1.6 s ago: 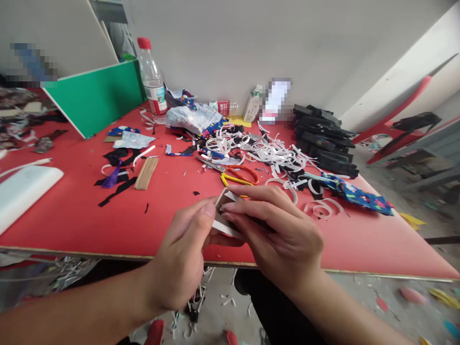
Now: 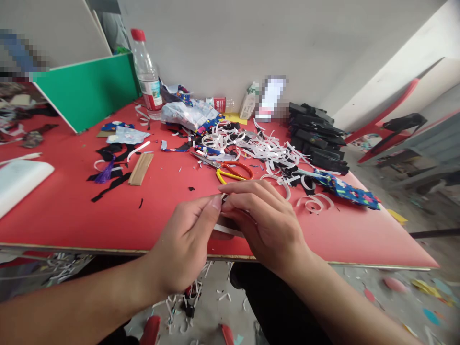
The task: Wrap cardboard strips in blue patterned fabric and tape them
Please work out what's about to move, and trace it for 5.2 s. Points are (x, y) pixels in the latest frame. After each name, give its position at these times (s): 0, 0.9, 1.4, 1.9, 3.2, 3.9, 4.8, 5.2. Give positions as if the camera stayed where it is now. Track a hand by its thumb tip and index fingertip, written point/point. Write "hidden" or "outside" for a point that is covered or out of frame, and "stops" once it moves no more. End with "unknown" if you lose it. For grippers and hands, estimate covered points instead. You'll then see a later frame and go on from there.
rectangular cardboard piece: (226, 219) (223, 213) (224, 213) (224, 219) (220, 203) (222, 189) (220, 200) (232, 217)
white tape backing strip: hidden (224, 194) (223, 194) hidden (247, 182) (259, 188) (267, 203) hidden
left hand: (231, 196)/(251, 213) (223, 192)/(240, 207) (225, 191)/(241, 204) (233, 196)/(248, 213) (200, 180)/(214, 181) (226, 211)/(220, 190) (220, 217)/(211, 189) (217, 219)/(230, 186)
right hand: (228, 205)/(221, 211) (227, 207)/(218, 211) (223, 208)/(222, 210) (224, 202)/(221, 209) (236, 190)/(236, 196) (300, 160)/(300, 175) (226, 290)/(210, 261) (235, 198)/(241, 224)

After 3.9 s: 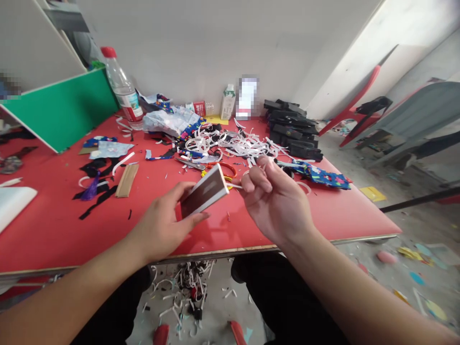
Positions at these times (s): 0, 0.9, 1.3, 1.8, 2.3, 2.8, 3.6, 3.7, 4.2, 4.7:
rectangular cardboard piece: (204, 192) (203, 202) (214, 216) (203, 206) (212, 239) (211, 236) (207, 231) (207, 231) (203, 216) (200, 213)
white tape backing strip: (236, 186) (245, 197) stops
white tape backing strip: hidden hidden (216, 203) (211, 197) (229, 240) (226, 235) (218, 228) (218, 229) (215, 197) (219, 204)
white tape backing strip: hidden hidden (210, 227) (195, 216) (202, 250) (202, 246) (198, 244) (199, 244) (193, 224) (191, 223)
left hand: (208, 211)/(203, 192) (205, 218)/(194, 192) (202, 220)/(208, 188) (175, 181)/(182, 190) (191, 201)/(204, 212) (191, 204)/(198, 221) (194, 209)/(202, 223) (196, 211)/(201, 224) (176, 183)/(181, 195) (177, 185)/(180, 195)
right hand: (264, 158)/(266, 170) (205, 280)/(191, 258) (213, 198)/(223, 221) (216, 194)/(215, 209) (217, 205)/(214, 205) (215, 203)/(216, 204) (218, 200)/(220, 205) (218, 199)/(220, 206) (226, 193)/(230, 199) (212, 210)/(207, 186)

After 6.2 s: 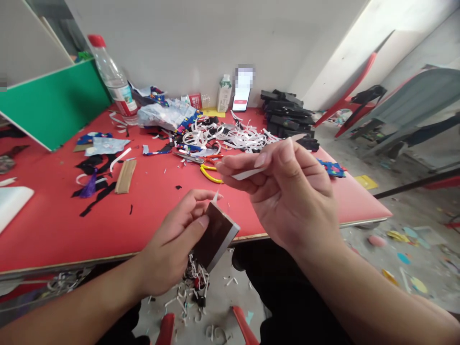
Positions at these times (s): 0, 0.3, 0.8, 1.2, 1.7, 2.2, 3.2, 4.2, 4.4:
rectangular cardboard piece: (214, 237) (198, 229) (154, 203) (125, 188) (179, 190) (205, 195) (202, 205) (197, 211) (196, 210)
white tape backing strip: (250, 172) (253, 173) (213, 203) (249, 245) hidden hidden hidden hidden hidden
white tape backing strip: (224, 246) (203, 240) (150, 223) (134, 208) (177, 205) (183, 213) (194, 227) hidden hidden
left hand: (213, 209)/(222, 201) (237, 245)/(221, 211) (143, 188)/(160, 171) (17, 122)/(109, 157) (147, 187)/(143, 150) (212, 206)/(203, 175) (224, 232)/(206, 184) (214, 222)/(215, 191) (217, 226)/(213, 188)
right hand: (278, 137)/(259, 170) (285, 132)/(264, 167) (226, 183)/(236, 202) (243, 275)/(238, 247) (204, 225)/(199, 179) (212, 210)/(202, 176) (188, 233)/(196, 230) (195, 225)/(198, 230) (196, 227)/(200, 231)

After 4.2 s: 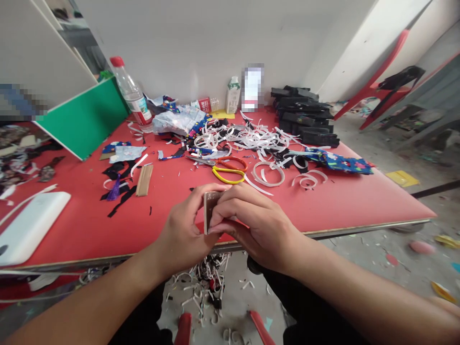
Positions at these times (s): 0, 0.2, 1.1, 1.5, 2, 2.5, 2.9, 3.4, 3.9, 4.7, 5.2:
rectangular cardboard piece: (212, 211) (210, 210) (206, 187) (177, 168) (168, 165) (176, 176) (168, 185) (177, 193) (173, 184) (181, 181) (178, 176)
large blue patterned fabric: (179, 122) (179, 122) (179, 122) (179, 122) (179, 122) (179, 122) (179, 122) (174, 124) (169, 112) (217, 61) (206, 100)
white tape backing strip: hidden hidden (228, 194) (239, 167) (176, 238) hidden hidden hidden hidden hidden hidden
left hand: (228, 222)/(228, 192) (232, 226)/(226, 189) (218, 203)/(198, 173) (176, 167)/(165, 165) (165, 162)/(158, 164) (182, 179)/(164, 159) (163, 174)/(164, 166) (177, 198)/(168, 173) (180, 204)/(159, 165) (179, 190)/(177, 169) (174, 187)/(173, 167)
right hand: (211, 224)/(214, 229) (212, 226)/(216, 230) (240, 188)/(249, 193) (280, 146)/(279, 161) (214, 328)/(219, 325) (212, 289)/(226, 288) (196, 134)/(190, 135) (192, 131)/(188, 127) (187, 100)/(187, 99) (252, 2)/outside unknown

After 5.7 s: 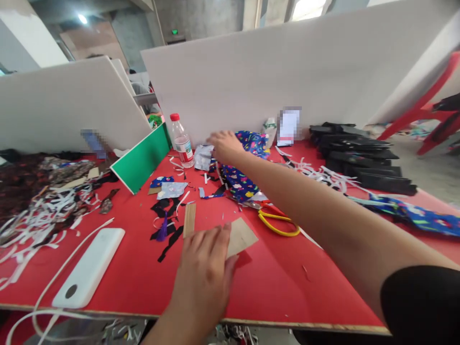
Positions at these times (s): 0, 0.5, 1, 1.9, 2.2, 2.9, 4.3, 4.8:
rectangular cardboard piece: (236, 238) (225, 242) (110, 254) (216, 234) (224, 242) (227, 247) (277, 271) (280, 253)
small pale blue patterned fabric: (203, 156) (200, 147) hidden (277, 271) (278, 276) (271, 285) (267, 252) (280, 286)
left hand: (231, 250)/(231, 226) (222, 255)/(221, 229) (148, 278)/(75, 255) (215, 256)/(198, 220) (223, 259)/(212, 226) (228, 261)/(221, 227) (273, 303)/(283, 275) (260, 320)/(265, 301)
right hand: (214, 152)/(209, 139) (203, 135)/(201, 136) (192, 54)/(169, 76) (287, 230)/(284, 212) (279, 245)/(275, 207) outside/(247, 266) (303, 304)/(271, 287) (289, 261)/(277, 224)

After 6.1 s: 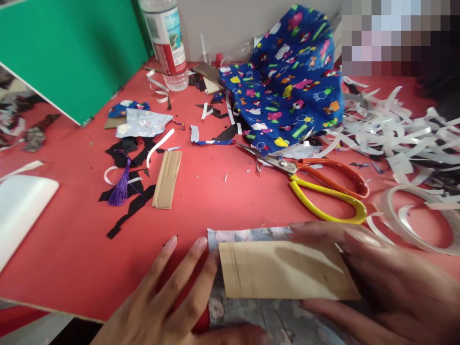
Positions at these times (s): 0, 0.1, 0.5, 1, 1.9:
rectangular cardboard piece: (286, 270) (286, 270) (281, 269) (299, 270) (298, 265)
small pale blue patterned fabric: (273, 310) (273, 310) (271, 308) (299, 318) (299, 318)
left hand: (216, 323)/(267, 328) (214, 315)/(267, 326) (219, 315)/(269, 323) (251, 333)/(269, 278) outside/(286, 268)
right hand: (304, 289)/(298, 237) (302, 292)/(297, 237) (300, 291)/(297, 238) (310, 300)/(339, 219) outside/(272, 261)

